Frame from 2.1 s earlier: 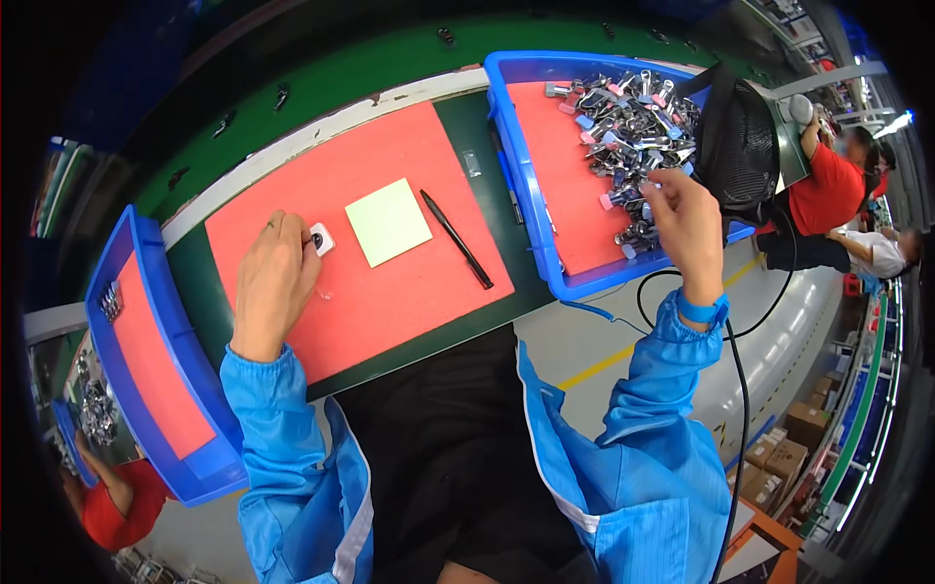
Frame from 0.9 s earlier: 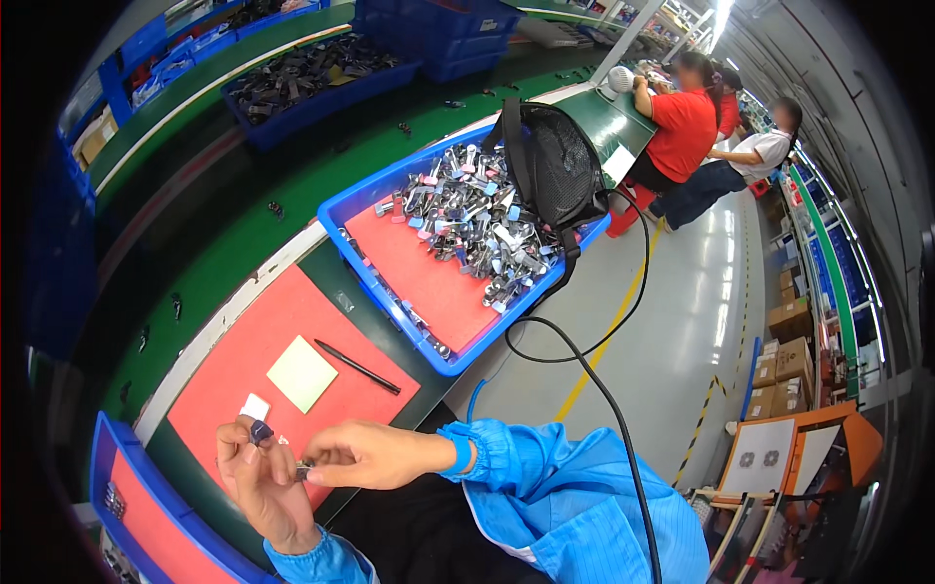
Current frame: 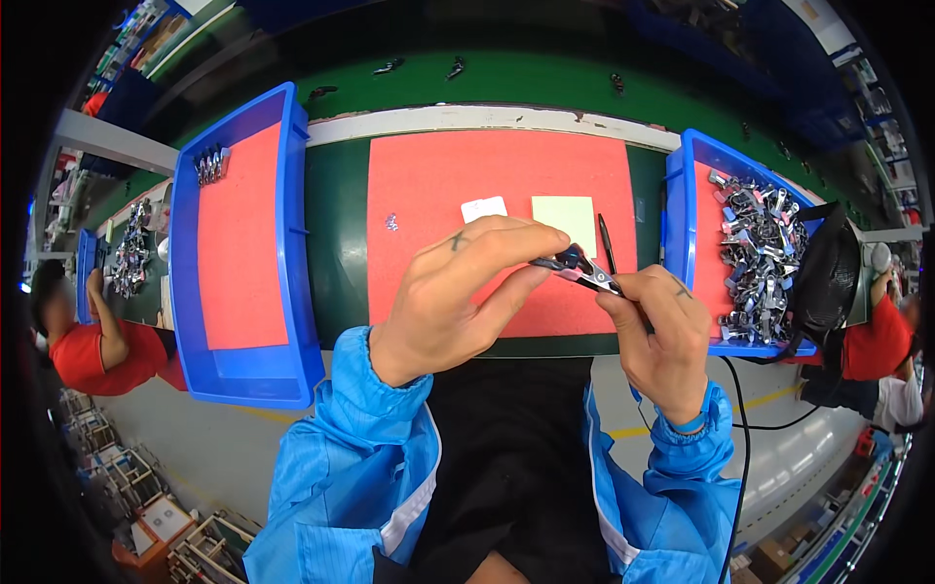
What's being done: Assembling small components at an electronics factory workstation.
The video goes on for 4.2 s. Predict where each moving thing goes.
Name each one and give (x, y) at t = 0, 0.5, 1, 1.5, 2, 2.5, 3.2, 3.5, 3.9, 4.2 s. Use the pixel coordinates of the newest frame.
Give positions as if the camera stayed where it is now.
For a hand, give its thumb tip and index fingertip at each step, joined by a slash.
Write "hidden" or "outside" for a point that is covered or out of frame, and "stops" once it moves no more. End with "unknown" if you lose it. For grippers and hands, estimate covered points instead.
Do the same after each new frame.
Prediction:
black earbud: (565, 258) (567, 269) (544, 282) (584, 319) (564, 289) (377, 251) (265, 241) (194, 230) (209, 216) (217, 209)
metal clip with pink tips: (595, 277) (593, 279) (555, 292) (590, 330) (557, 298) (402, 241) (285, 252) (208, 233) (214, 224) (217, 219)
left hand: (534, 271)/(551, 238) (538, 280)/(564, 251) (525, 295)/(543, 271) (555, 323)/(562, 311) (542, 320)/(553, 285) (404, 272)/(398, 235) (300, 265)/(287, 243) (229, 251)/(219, 233) (225, 239)/(217, 225) (219, 226)/(209, 231)
right hand: (604, 294)/(616, 288) (602, 300)/(615, 289) (546, 313)/(567, 280) (581, 344)/(606, 318) (556, 313)/(567, 288) (536, 300)/(539, 294) (531, 306)/(536, 305) (534, 309)/(541, 308) (563, 306)/(569, 315) (574, 294)/(576, 304)

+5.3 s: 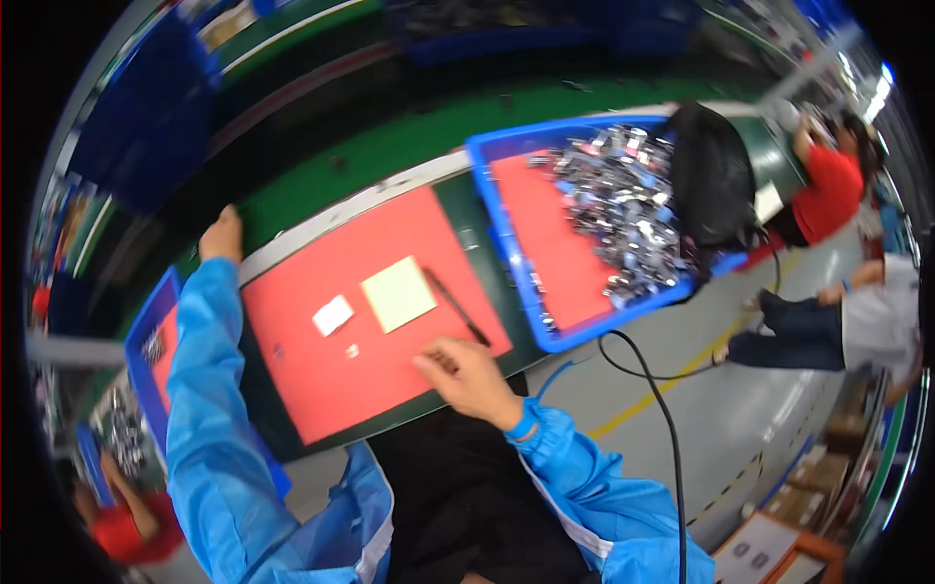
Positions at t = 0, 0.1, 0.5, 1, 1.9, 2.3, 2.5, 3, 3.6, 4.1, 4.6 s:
black earbud: hidden hidden (427, 318) (415, 292) (408, 293) (403, 298) (405, 298) (400, 297) (410, 303) (404, 315) (408, 322)
left hand: (231, 226)/(231, 214) (235, 218)/(235, 203) (393, 333)/(392, 313) (404, 315)/(396, 295) (404, 317)/(394, 300) (403, 316)/(391, 303) (399, 315)/(389, 300) (392, 313)/(382, 300) (407, 328)/(396, 301) (395, 330)/(393, 314) (400, 337)/(399, 324)
right hand: (421, 359)/(428, 353) (423, 356)/(428, 344) (422, 341)/(413, 293) (422, 308)/(413, 289) (415, 303)/(399, 291) (409, 303)/(393, 288) (418, 299)/(398, 286) (421, 307)/(403, 290) (411, 314)/(411, 292) (414, 326)/(407, 305) (420, 326)/(408, 311)

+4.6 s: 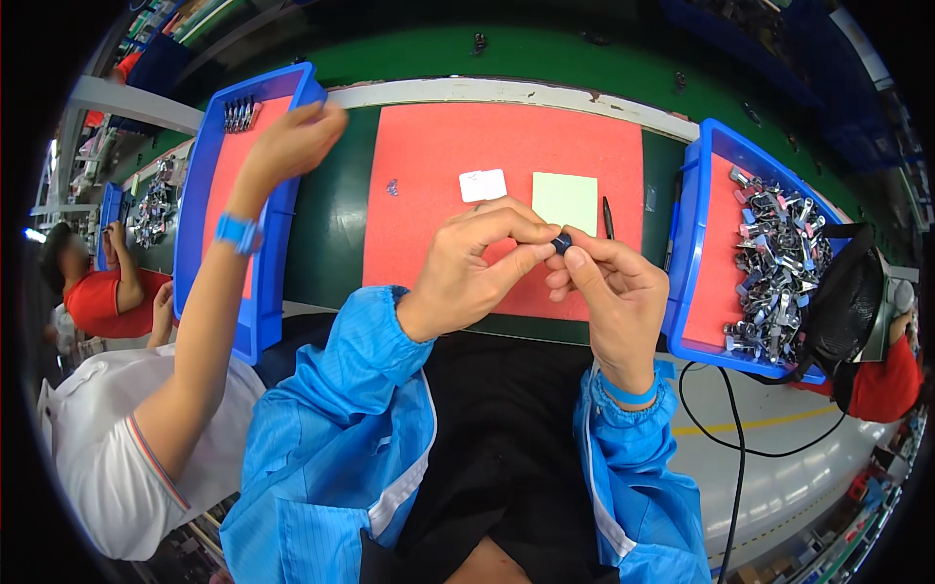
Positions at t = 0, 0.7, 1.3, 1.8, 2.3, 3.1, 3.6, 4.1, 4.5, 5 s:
black earbud: (561, 242) (562, 249) (490, 184) (487, 185) (486, 182) (485, 182) (476, 178) (498, 170) (568, 190) (528, 185)
metal clip with blue tips: hidden hidden hidden hidden hidden hidden hidden (808, 272) (519, 251) (576, 252)
left hand: (544, 254)/(551, 240) (546, 257)/(553, 246) (477, 195)/(487, 182) (462, 204)/(474, 182) (463, 202)/(475, 182) (471, 175)/(469, 165) (467, 178)/(461, 163) (476, 160)/(478, 159) (536, 194)/(539, 188) (504, 208)/(502, 165)
right hand: (574, 254)/(564, 231) (572, 257)/(559, 241) (596, 277)/(580, 259) (661, 291)/(644, 272) (671, 293)/(653, 275) (790, 289)/(792, 285) (782, 266)/(791, 254) (813, 293)/(812, 285) (549, 273)/(551, 256) (588, 280)/(595, 268)

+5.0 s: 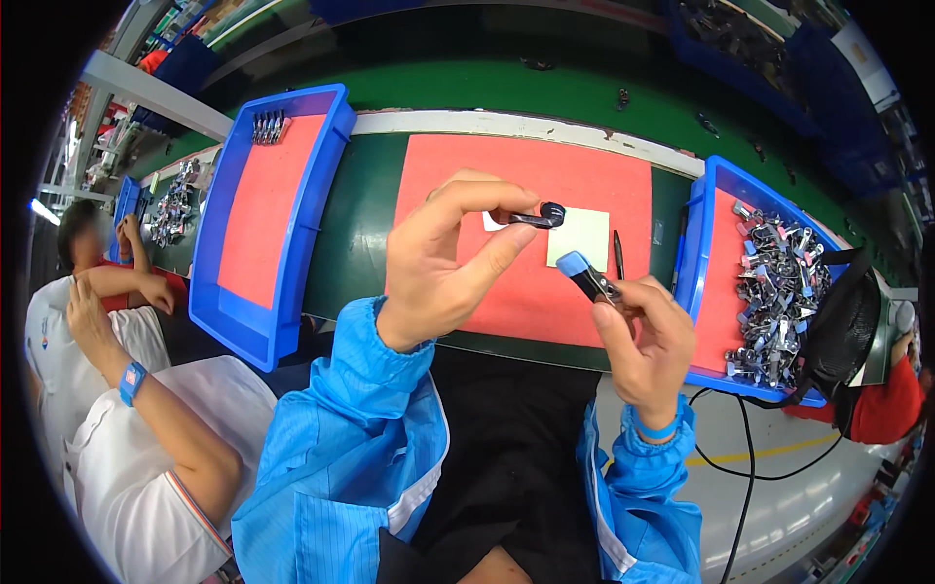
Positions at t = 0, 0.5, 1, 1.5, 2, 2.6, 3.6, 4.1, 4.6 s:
black earbud: (548, 216) (558, 252) (562, 271) (566, 276) (567, 273) (584, 312) (582, 270) (271, 119) (291, 121)
metal clip with blue tips: (587, 279) (589, 277) (588, 291) (592, 296) (594, 291) (605, 325) (591, 278) (277, 130) (293, 129)
left hand: (525, 236)/(525, 197) (523, 264)/(538, 228) (529, 281)/(544, 247) (540, 289)/(547, 266) (536, 290)/(550, 263) (572, 325)/(569, 303) (547, 295)/(551, 261) (268, 124)/(263, 126) (294, 137)/(288, 141)
right hand: (597, 305)/(604, 294) (598, 302)/(614, 297) (600, 311)/(614, 296) (605, 314)/(617, 299) (610, 307)/(613, 290) (593, 311)/(603, 289) (559, 286)/(575, 259) (609, 297)/(607, 290) (596, 307)/(595, 302)

